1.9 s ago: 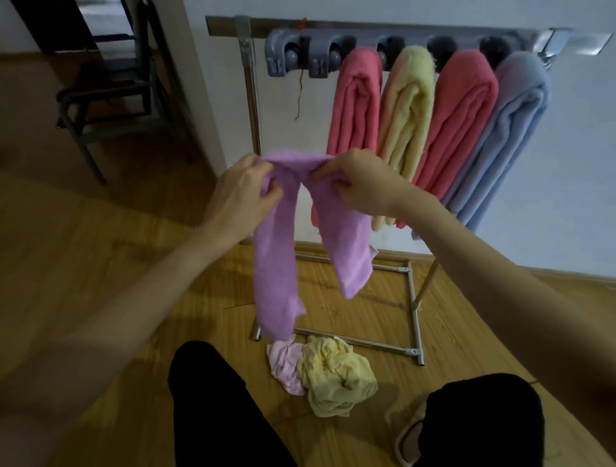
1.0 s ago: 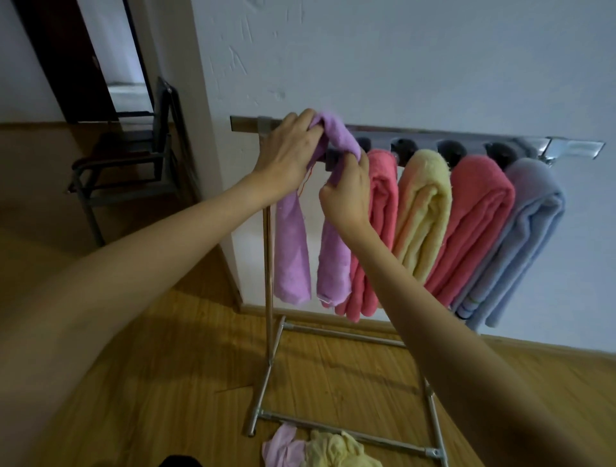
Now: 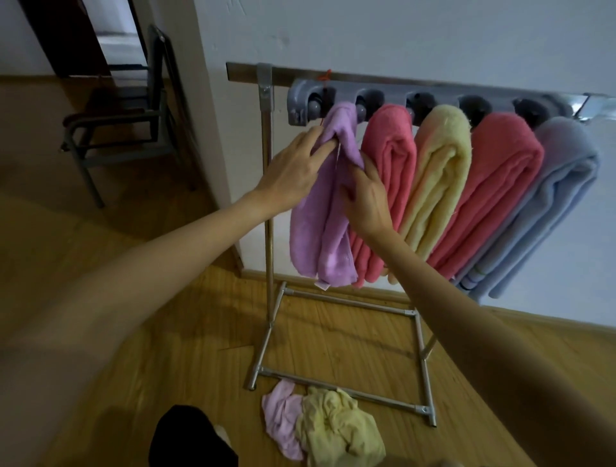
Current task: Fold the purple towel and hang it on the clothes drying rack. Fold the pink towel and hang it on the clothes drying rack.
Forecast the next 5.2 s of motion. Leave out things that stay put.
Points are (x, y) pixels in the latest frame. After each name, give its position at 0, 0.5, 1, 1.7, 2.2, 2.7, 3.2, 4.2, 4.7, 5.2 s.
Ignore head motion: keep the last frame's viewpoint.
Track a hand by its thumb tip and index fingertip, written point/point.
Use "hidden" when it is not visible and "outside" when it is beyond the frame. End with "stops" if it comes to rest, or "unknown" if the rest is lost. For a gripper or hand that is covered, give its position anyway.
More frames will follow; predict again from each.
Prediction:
purple towel: (323, 204) (318, 197) (304, 196) (313, 230) (345, 207) stops
light pink striped towel: (282, 418) (282, 418) (282, 418) (282, 418) (282, 418) (282, 418) (282, 419) (325, 384) (351, 389) (387, 442)
left hand: (317, 160)/(334, 134) (316, 234)/(306, 222) (277, 226)/(265, 222) (310, 276)/(307, 266) (281, 373)/(277, 358) (269, 406)/(269, 394) (271, 402)/(271, 403) (313, 361)/(318, 349) (335, 320)/(346, 307) (359, 297)/(367, 287)
right hand: (348, 185)/(346, 155) (339, 199)/(348, 194) (312, 227)/(320, 224) (328, 259)/(325, 261) (327, 371)/(331, 352) (304, 417)/(302, 397) (289, 413)/(290, 400) (350, 369)/(350, 338) (397, 321)/(398, 320) (404, 262)/(411, 258)

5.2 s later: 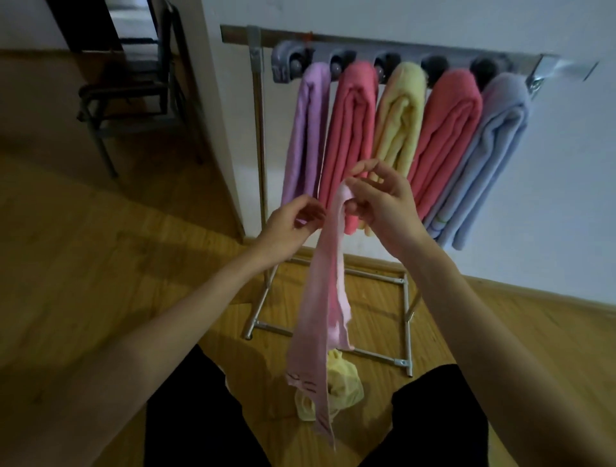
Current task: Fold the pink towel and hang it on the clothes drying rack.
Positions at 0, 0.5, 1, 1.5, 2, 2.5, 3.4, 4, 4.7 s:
light pink striped towel: (321, 308) (314, 302) (293, 297) (291, 283) (285, 277) (291, 278) (312, 290) (316, 304) (324, 303)
left hand: (320, 221)/(326, 213) (311, 278)/(297, 298) (270, 220)/(275, 234) (260, 192)/(271, 199) (266, 191)/(277, 192) (274, 188)/(287, 189) (278, 196)/(289, 203) (295, 233)/(325, 240) (307, 251)/(308, 243)
right hand: (348, 183)/(351, 178) (355, 194)/(358, 188) (356, 251)/(357, 238) (349, 255)/(354, 250) (310, 283)/(298, 276) (304, 275)/(305, 285) (364, 211)/(366, 210) (372, 219)/(369, 214) (359, 216)/(353, 209)

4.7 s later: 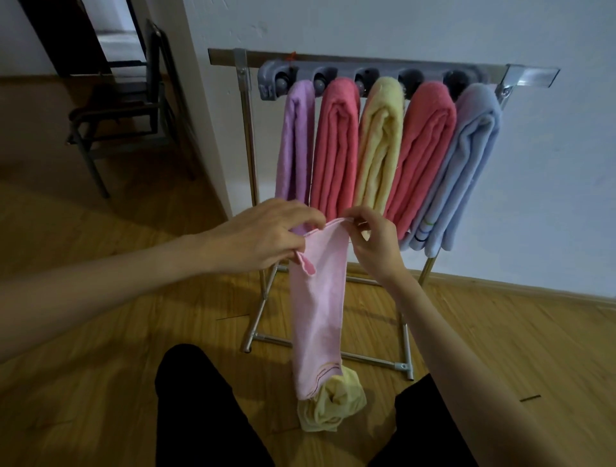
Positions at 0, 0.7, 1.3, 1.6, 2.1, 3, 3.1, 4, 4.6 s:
light pink striped towel: (319, 308) (304, 315) (314, 300) (316, 300) (303, 293) (303, 297) (300, 297) (315, 295) (307, 270)
left hand: (300, 259)/(301, 251) (324, 233)/(317, 232) (328, 217)/(317, 222) (330, 209)/(318, 215) (300, 303)/(290, 272) (316, 262)/(313, 276) (331, 262)/(318, 276) (307, 286)/(293, 291) (276, 247)/(285, 263)
right hand: (348, 223)/(342, 216) (329, 228)/(326, 224) (341, 229)/(335, 215) (337, 224)/(341, 205) (318, 218)/(323, 204) (358, 318)/(365, 310) (348, 331)/(352, 323) (352, 278)/(343, 279) (361, 262)/(328, 268)

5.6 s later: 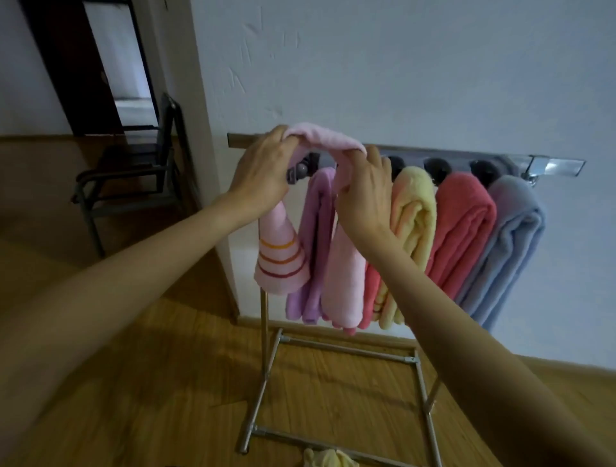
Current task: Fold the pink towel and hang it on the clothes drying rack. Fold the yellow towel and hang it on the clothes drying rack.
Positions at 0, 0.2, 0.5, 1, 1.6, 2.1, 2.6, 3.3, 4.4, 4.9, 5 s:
light pink striped towel: (325, 141) (321, 143) (325, 165) (328, 239) (324, 232) (325, 231) (331, 236) (311, 242) (342, 251) stops
left hand: (274, 168)/(299, 134) (293, 175)/(317, 151) (291, 184)/(318, 161) (298, 213)/(314, 188) (294, 272)/(283, 262) (301, 286)/(298, 280) (321, 263)/(311, 259) (278, 256)/(272, 259) (296, 413)/(294, 379) outside outside
right hand: (355, 180)/(346, 150) (339, 191)/(332, 169) (342, 196)/(344, 171) (343, 216)/(339, 194) (325, 253)/(338, 250) (334, 261)/(343, 258) (341, 277)/(347, 280) (306, 290)/(316, 279) (351, 416)/(355, 385) outside/(355, 463) outside/(350, 465)

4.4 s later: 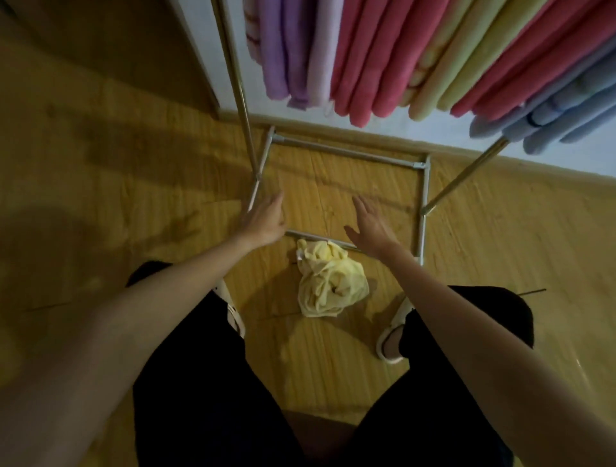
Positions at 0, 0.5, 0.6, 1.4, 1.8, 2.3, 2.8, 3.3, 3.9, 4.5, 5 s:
pale yellow towel: (330, 278) (330, 278) (330, 278) (323, 271) (340, 277) (371, 287) (355, 291) (379, 315) (417, 342) (379, 399) (367, 443)
left hand: (284, 221)/(281, 186) (313, 274)/(312, 264) (318, 274)/(316, 265) (309, 259)/(311, 261) (311, 237)/(313, 242) (274, 160)/(291, 171) (197, 134)/(219, 141) (295, 261)/(320, 254) (401, 214)/(404, 198) (454, 204)/(480, 191) (422, 214)/(396, 198)
right hand: (346, 227)/(356, 196) (343, 281)/(344, 257) (341, 281)/(340, 258) (324, 276)/(328, 273) (345, 261)/(350, 246) (410, 269)/(422, 276) (477, 267)/(451, 271) (460, 215)/(446, 236) (477, 158)/(430, 181) (479, 178)/(482, 184) (445, 242)/(417, 204)

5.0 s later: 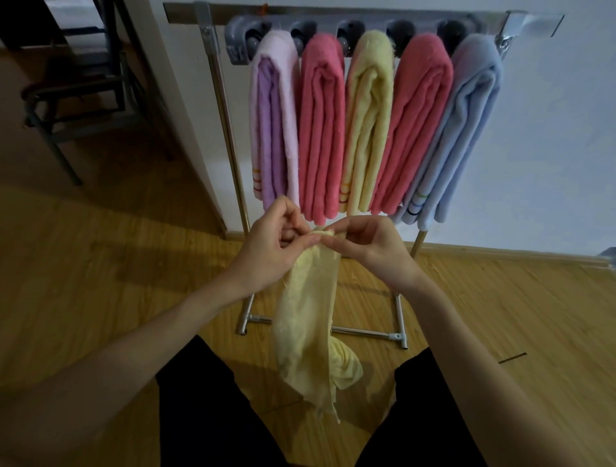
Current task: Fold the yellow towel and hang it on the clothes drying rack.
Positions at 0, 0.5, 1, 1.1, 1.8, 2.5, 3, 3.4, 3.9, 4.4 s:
pale yellow towel: (307, 318) (321, 304) (302, 305) (297, 308) (308, 315) (305, 313) (308, 309) (315, 312) (309, 312) (310, 303)
left hand: (319, 234)/(303, 224) (277, 272)/(283, 265) (265, 242)/(276, 233) (265, 246)/(274, 240) (273, 245)/(264, 243) (298, 275)/(324, 272) (284, 272)/(311, 277) (304, 270)/(308, 275) (325, 230)/(316, 227) (324, 213)/(314, 217)
right hand: (321, 237)/(322, 235) (355, 243)/(351, 245) (353, 253)/(348, 247) (351, 256)/(347, 250) (345, 247)/(340, 238) (353, 231)/(346, 219) (342, 223)/(331, 214) (343, 221)/(337, 213) (336, 223)/(336, 218) (332, 230)/(333, 211)

